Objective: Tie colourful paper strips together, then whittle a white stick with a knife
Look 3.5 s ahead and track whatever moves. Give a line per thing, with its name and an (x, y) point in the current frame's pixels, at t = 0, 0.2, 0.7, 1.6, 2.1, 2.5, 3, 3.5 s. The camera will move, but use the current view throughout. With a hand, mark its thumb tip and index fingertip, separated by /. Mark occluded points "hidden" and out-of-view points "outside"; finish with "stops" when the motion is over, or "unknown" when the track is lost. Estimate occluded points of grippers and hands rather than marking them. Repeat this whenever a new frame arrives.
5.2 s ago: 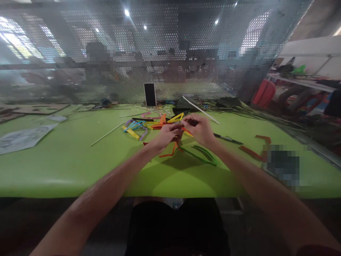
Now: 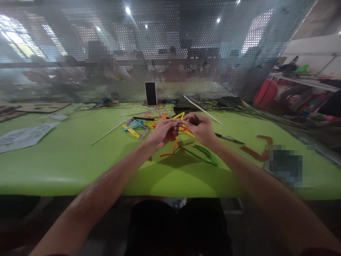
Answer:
left hand: (181, 123)/(179, 124) (180, 121)/(178, 125) (181, 123)/(179, 125) (183, 128)/(180, 130) (178, 131)/(177, 130) (173, 122)/(172, 127) (180, 125)/(176, 126) (181, 129)/(178, 132)
right hand: (183, 121)/(184, 123) (183, 122)/(183, 123) (181, 122)/(182, 125) (180, 127)/(180, 129) (181, 128)/(182, 131) (184, 121)/(187, 123) (179, 123)/(180, 124) (179, 128)/(178, 129)

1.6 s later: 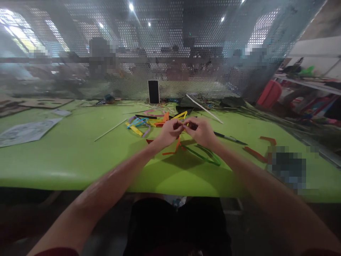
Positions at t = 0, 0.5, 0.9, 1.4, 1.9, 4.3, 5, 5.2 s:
red-orange utility knife: hidden hidden hidden hidden hidden (220, 159) (227, 131) (221, 125)
red paper strip: (165, 139) (164, 140) (166, 139) (166, 139) (166, 139) (166, 139) (167, 138) (164, 126)
orange and yellow paper strips: (181, 134) (182, 134) (184, 131) (184, 131) (183, 134) (187, 129) stops
left hand: (186, 128)/(183, 129) (181, 130)/(180, 129) (176, 121)/(176, 126) (183, 124)/(179, 125) (184, 128)/(182, 131) unknown
right hand: (183, 126)/(183, 128) (184, 128)/(185, 130) (188, 120)/(191, 122) (183, 122)/(184, 123) (182, 127)/(181, 128) (194, 163)/(186, 164) (205, 129)/(209, 134) (202, 125)/(205, 128)

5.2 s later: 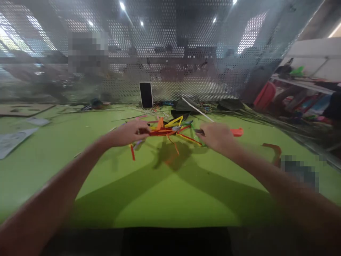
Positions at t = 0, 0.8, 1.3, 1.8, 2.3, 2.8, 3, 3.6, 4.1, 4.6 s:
red-orange utility knife: (221, 132) (191, 162) (200, 158) (203, 152) (205, 147) (201, 148) (199, 151) (199, 143) (194, 147) (196, 146)
red paper strip: (157, 134) (175, 152) (174, 149) (171, 149) (174, 147) (170, 146) (167, 144) (170, 148) stops
left hand: (150, 135)/(150, 137) (167, 155)/(172, 154) (165, 152)/(161, 153) (160, 152)/(157, 155) (165, 156)/(156, 161) (160, 150)/(154, 154) (156, 142)/(157, 143) (131, 125)/(130, 124) (129, 120)/(129, 120) unknown
right hand: (200, 132)/(203, 135) (189, 159)/(181, 153) (197, 154)/(195, 157) (201, 150)/(198, 155) (197, 145)/(201, 150) (196, 146)/(194, 148) (197, 150)/(187, 141) (195, 143)/(191, 137) (198, 144)/(187, 142) (194, 144)/(190, 146)

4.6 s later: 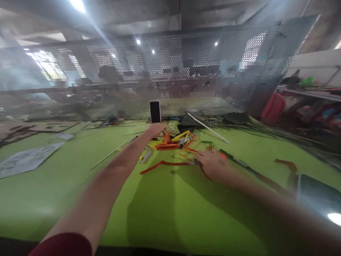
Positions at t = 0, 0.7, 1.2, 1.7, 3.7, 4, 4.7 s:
long white stick: hidden (162, 109) (138, 107) (166, 147) (175, 179) (169, 182) (168, 189)
red-orange utility knife: (201, 161) (200, 163) (200, 155) (203, 170) hidden (251, 147) (187, 157)
right hand: (199, 159)/(196, 161) (199, 161)/(196, 164) (200, 156)/(193, 147) (191, 165)/(188, 155) unknown

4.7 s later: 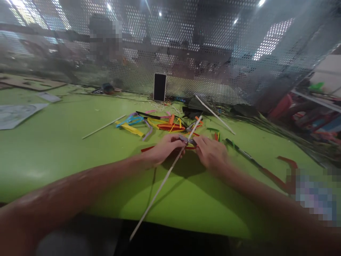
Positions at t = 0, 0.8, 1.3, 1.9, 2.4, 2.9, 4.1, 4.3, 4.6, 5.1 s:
long white stick: (170, 171) (184, 177) (174, 180) (170, 181) (164, 178) (161, 178) (163, 179) (164, 179) (163, 180) (161, 181)
red-orange utility knife: (193, 142) (191, 146) (191, 147) (191, 146) (192, 144) (193, 143) (209, 130) (204, 132) (190, 144) (193, 141)
left hand: (186, 144)/(185, 144) (191, 154)/(187, 160) (185, 160)/(184, 169) (182, 164)/(186, 167) (181, 160)/(185, 166) (181, 159)/(184, 164) (184, 160)/(188, 165) (184, 156)/(186, 161) (183, 156)/(183, 163) (182, 157)/(185, 161)
right hand: (196, 144)/(192, 142) (190, 149)/(189, 141) (190, 150)/(187, 141) (190, 149)/(189, 145) (191, 146)/(190, 141) (191, 145)/(191, 140) (205, 130)/(204, 128) (201, 136)/(198, 132) (188, 148)/(187, 142) (193, 144)/(190, 138)

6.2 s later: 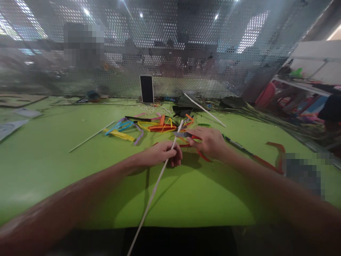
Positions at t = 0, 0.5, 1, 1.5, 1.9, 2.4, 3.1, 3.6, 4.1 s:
long white stick: (158, 181) (157, 182) (157, 188) (164, 181) (170, 181) (175, 180) (173, 181) (168, 181) (165, 182)
red-orange utility knife: (189, 135) (190, 134) (208, 121) (202, 123) (186, 142) stops
left hand: (177, 155)/(180, 160) (179, 154)/(180, 160) (182, 168)/(185, 174) (186, 150)/(182, 163) (185, 151)/(175, 162) (186, 153)/(176, 166) (184, 153)/(175, 164) (183, 151)/(174, 161) (184, 150)/(172, 163)
right hand: (188, 138)/(185, 131) (190, 136)/(186, 130) (202, 122)/(201, 118) (198, 126)/(194, 121) (185, 146)/(181, 139) (185, 147)/(180, 141) (184, 148)/(180, 142) (184, 148)/(180, 142) (186, 146)/(182, 139)

